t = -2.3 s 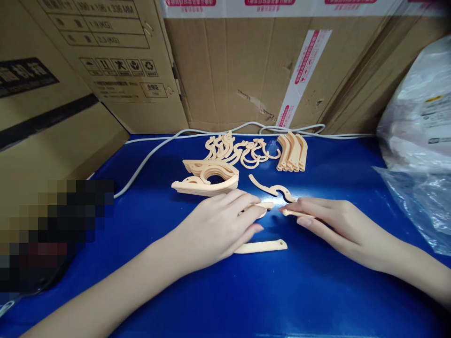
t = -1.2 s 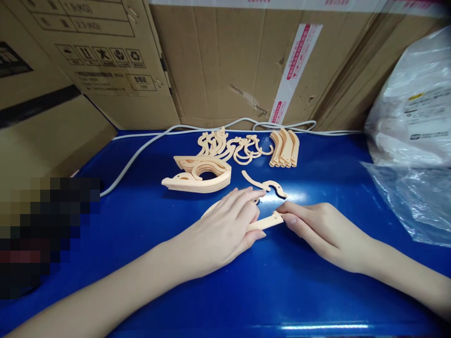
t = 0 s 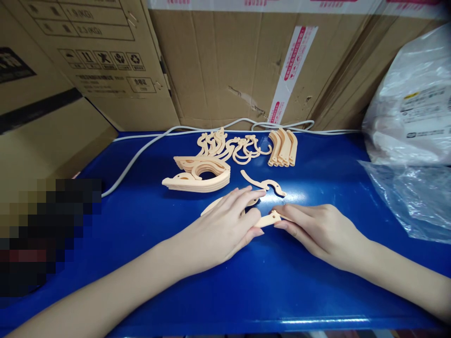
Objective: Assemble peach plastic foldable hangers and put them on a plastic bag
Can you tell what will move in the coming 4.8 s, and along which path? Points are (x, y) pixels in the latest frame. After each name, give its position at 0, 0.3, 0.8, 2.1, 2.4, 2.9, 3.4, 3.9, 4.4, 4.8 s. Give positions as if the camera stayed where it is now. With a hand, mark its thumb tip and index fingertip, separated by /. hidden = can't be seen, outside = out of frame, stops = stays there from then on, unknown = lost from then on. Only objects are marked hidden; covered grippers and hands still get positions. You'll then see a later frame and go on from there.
peach foldable hanger: (256, 219) (256, 219) (255, 219) (258, 228) (257, 228) (248, 240) (246, 239) (248, 234) (249, 236) (248, 241)
peach swan-shaped hanger extension: (288, 218) (283, 218) hidden (289, 231) (288, 231) (308, 250) (307, 253) (283, 213) (272, 233) (267, 245)
right hand: (280, 224)/(278, 223) (281, 224)/(276, 219) (280, 223)/(273, 213) (276, 231)/(275, 230) (276, 233)/(275, 230) (284, 262)/(310, 255) (288, 285)/(299, 258) (291, 262)/(283, 209) (289, 265)/(287, 237) (285, 270)/(284, 251)

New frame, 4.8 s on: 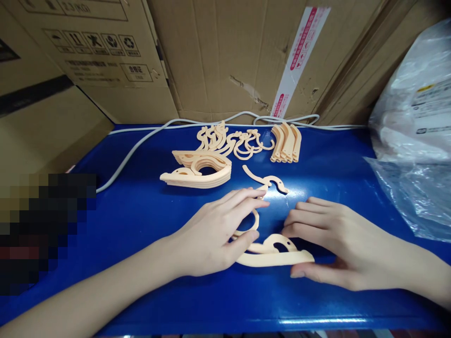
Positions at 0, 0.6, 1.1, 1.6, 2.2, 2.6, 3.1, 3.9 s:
peach foldable hanger: (250, 239) (251, 234) (253, 234) (253, 239) (257, 242) (262, 244) (262, 221) (261, 216)
peach swan-shaped hanger extension: (270, 244) (268, 237) (267, 234) (267, 240) (267, 233) (257, 230) (243, 226) (246, 224)
left hand: (255, 231)/(272, 208) (255, 233)/(273, 208) (260, 230)/(278, 213) (245, 221)/(267, 219) (240, 228)/(269, 211) (250, 256)/(282, 212) (256, 239)/(271, 197) (259, 239)/(271, 186)
right hand: (289, 271)/(287, 251) (286, 252)/(272, 235) (285, 247)/(272, 238) (289, 240)/(273, 238) (285, 226)/(269, 212) (282, 262)/(272, 241) (288, 218)/(292, 220) (288, 211)/(289, 225)

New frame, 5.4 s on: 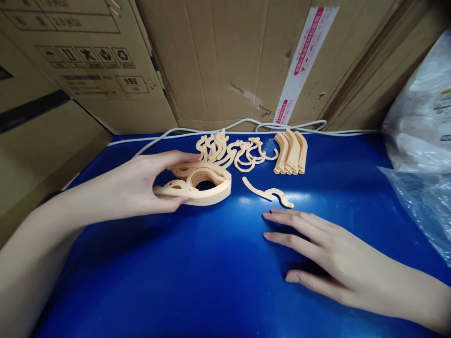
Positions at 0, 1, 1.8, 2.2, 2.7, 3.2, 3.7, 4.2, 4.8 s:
left hand: (184, 193)/(203, 159) (166, 165)/(173, 152) (155, 158)/(163, 154) (161, 204)/(161, 189) (167, 200)/(164, 199) (168, 200)/(160, 201) (169, 190)/(158, 205) (124, 162)/(143, 154) (262, 239)/(268, 214)
right hand: (288, 271)/(265, 238) (288, 268)/(265, 239) (289, 270)/(266, 241) (289, 270)/(267, 241) (288, 270)/(265, 241) (288, 269)/(266, 240) (288, 271)/(264, 239) (294, 231)/(279, 209) (309, 192)/(299, 180)

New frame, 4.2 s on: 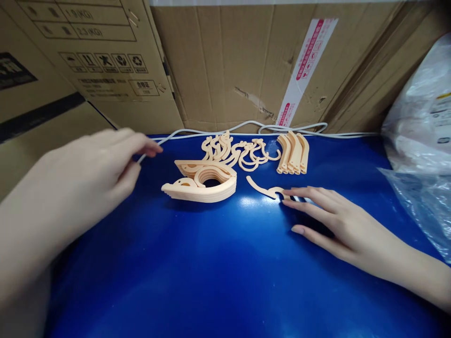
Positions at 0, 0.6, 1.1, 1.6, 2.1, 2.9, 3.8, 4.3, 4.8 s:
peach swan-shaped hanger extension: (271, 192) (273, 194) (271, 197) (271, 202) (271, 203) (274, 206) stops
peach plastic hanger hook: (273, 157) (273, 157) (273, 157) (271, 157) (266, 142) (299, 220) (338, 142) (300, 164) (387, 147)
curved peach hanger arm: hidden hidden hidden hidden hidden hidden hidden (294, 150) (295, 208)
left hand: (141, 158)/(156, 152) (267, 233)/(273, 209) (272, 239)/(268, 206) (268, 238)/(269, 211) (267, 237)/(268, 213) (280, 247)/(264, 244) (280, 249)/(260, 246) (275, 244)/(262, 246) (272, 231)/(270, 211)
right hand: (298, 226)/(283, 205) (312, 189)/(302, 178) (302, 149)/(286, 147) (275, 155)/(277, 153) (273, 152)/(275, 154) (313, 219)/(312, 219) (329, 137)/(320, 151) (300, 154)/(295, 158) (298, 206)/(341, 179)

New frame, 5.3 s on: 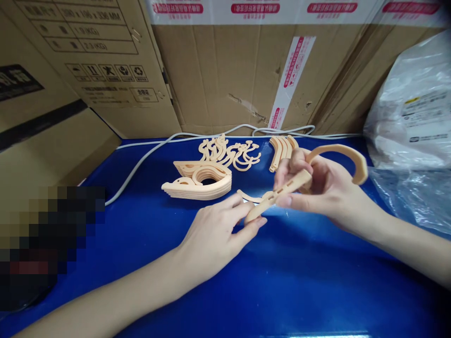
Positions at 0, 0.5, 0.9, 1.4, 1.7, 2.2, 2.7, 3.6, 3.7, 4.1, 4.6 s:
peach plastic hanger hook: (342, 152) (283, 320) (298, 191) (269, 182) (270, 174) (270, 175) (268, 177) (274, 175) (274, 176) (275, 177) (274, 180)
curved peach hanger arm: (276, 196) (251, 249) (245, 206) (241, 211) (241, 215) (242, 214) (242, 214) (244, 215) (244, 215) (244, 218) (245, 222)
left hand: (263, 220)/(254, 231) (258, 212)/(266, 222) (254, 208)/(256, 198) (250, 210)/(236, 226) (246, 218)/(241, 225) (247, 217)/(239, 227) (248, 216)/(243, 225) (257, 216)/(255, 212) (256, 218)/(255, 211) (254, 220)/(254, 215) (256, 224)/(256, 223)
right hand: (275, 202)/(304, 183) (266, 282)/(267, 294) (277, 191)/(283, 200) (265, 185)/(273, 193) (266, 186)/(271, 190) (266, 185)/(266, 187) (264, 187)/(261, 175) (268, 190)/(256, 168) (269, 190)/(255, 165) (270, 190)/(253, 162) (270, 190)/(251, 172)

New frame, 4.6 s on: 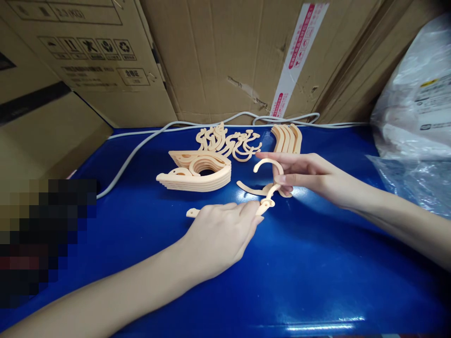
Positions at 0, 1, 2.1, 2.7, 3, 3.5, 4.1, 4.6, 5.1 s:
peach plastic hanger hook: (277, 170) (268, 183) (265, 187) (263, 182) stops
curved peach hanger arm: (245, 214) (234, 230) (239, 235) (239, 233) stops
curved peach hanger arm: hidden (295, 143) (320, 132) (275, 196) (283, 202) (284, 215) (279, 217) (278, 215) (276, 217)
left hand: (257, 216)/(256, 214) (258, 214)/(260, 219) (268, 216)/(263, 217) (265, 213)/(263, 214) (265, 210)/(264, 210) (264, 209)/(262, 211) (266, 205)/(264, 208) (267, 208)/(268, 212) (265, 209)/(266, 212)
right hand: (272, 181)/(251, 161) (293, 135)/(285, 132) (330, 130)/(304, 124) (292, 206)/(283, 199) (285, 213)/(271, 199) (277, 223)/(272, 218) (276, 220)/(273, 217) (278, 217)/(276, 216) (277, 221)/(271, 215)

